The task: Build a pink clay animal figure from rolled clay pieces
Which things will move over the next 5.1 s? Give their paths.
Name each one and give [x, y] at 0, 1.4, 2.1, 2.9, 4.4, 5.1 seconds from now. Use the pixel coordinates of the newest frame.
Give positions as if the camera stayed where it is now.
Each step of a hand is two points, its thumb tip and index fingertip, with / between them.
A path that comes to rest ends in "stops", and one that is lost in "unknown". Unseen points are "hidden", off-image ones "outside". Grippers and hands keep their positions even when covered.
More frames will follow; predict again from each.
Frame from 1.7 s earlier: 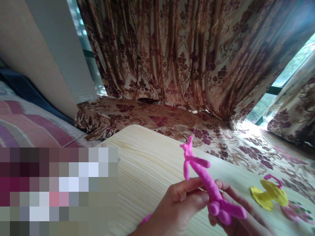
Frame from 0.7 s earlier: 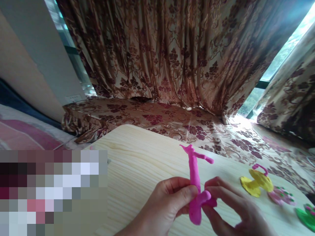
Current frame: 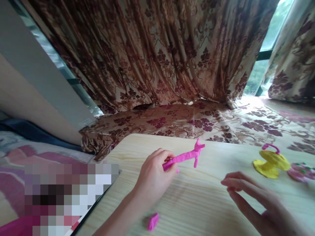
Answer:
pink clay animal figure: [184, 157] [197, 156] [191, 158] [193, 163] [200, 169] [206, 173]
left hand: [173, 164]/[176, 162] [190, 162]/[188, 158] [181, 156]/[185, 154] [182, 155]/[186, 151] [202, 169]/[205, 163] [208, 177]/[210, 170]
right hand: [232, 196]/[223, 184] [202, 195]/[191, 173] [218, 196]/[208, 196] [218, 189]/[210, 196] [231, 166]/[221, 168] [222, 174]/[217, 175]

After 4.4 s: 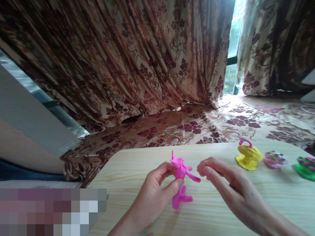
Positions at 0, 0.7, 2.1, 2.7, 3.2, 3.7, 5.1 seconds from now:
pink clay animal figure: [180, 179] [185, 183] [185, 195] [186, 201] [180, 182] [188, 190] [191, 196]
left hand: [182, 179]/[184, 172] [188, 186]/[189, 179] [191, 181]/[193, 193] [191, 181]/[197, 188] [183, 183]/[187, 177] [194, 197]/[196, 193] [198, 202]/[197, 198]
right hand: [204, 171]/[197, 174] [198, 181]/[194, 182] [202, 189]/[192, 186] [201, 190]/[193, 191] [204, 180]/[197, 174] [200, 190]/[198, 196] [201, 199]/[195, 204]

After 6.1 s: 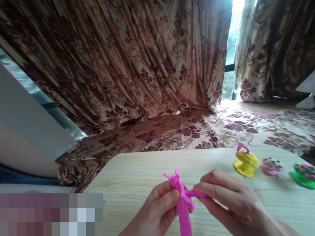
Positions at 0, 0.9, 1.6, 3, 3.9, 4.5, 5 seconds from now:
pink clay animal figure: [183, 203] [189, 207] [179, 190] [186, 200] [184, 196] [184, 196] [185, 184]
left hand: [181, 191]/[187, 191] [188, 196]/[197, 196] [182, 196]/[184, 186] [191, 205]/[196, 195] [190, 204]/[193, 193] [190, 201]/[193, 193] [181, 203]/[192, 190]
right hand: [203, 199]/[190, 194] [200, 208]/[191, 201] [206, 198]/[196, 179] [199, 200]/[197, 216] [194, 199]/[193, 206] [194, 196]/[192, 204] [198, 191]/[192, 191]

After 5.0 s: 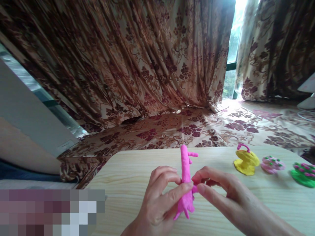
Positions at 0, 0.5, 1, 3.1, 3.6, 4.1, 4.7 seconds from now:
pink clay animal figure: [186, 180] [190, 185] [189, 204] [184, 201] [184, 206] [186, 199] [189, 191]
left hand: [182, 199]/[193, 186] [189, 206]/[201, 195] [190, 208]/[198, 201] [178, 199]/[181, 193] [178, 206]/[185, 197] [173, 200]/[180, 183] [185, 201]/[188, 201]
right hand: [199, 186]/[193, 187] [198, 195]/[195, 198] [212, 197]/[197, 176] unknown

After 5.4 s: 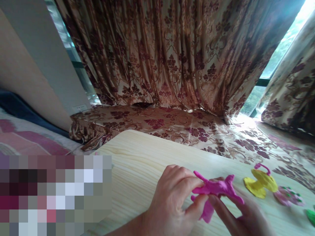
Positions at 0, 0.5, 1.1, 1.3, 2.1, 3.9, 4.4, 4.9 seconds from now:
pink clay animal figure: [215, 190] [213, 194] [217, 188] [218, 189] [213, 194] [217, 204] [214, 216] [212, 208]
left hand: [202, 194]/[209, 189] [198, 194]/[205, 196] [200, 191]/[204, 187] [200, 192]/[204, 190] [203, 192]/[207, 192] [201, 193]/[206, 195] [202, 200]/[201, 211] [199, 191]/[201, 205]
right hand: [212, 200]/[206, 191] [211, 204]/[205, 199] [220, 194]/[215, 193] [218, 198]/[213, 186] [211, 201]/[205, 196] unknown

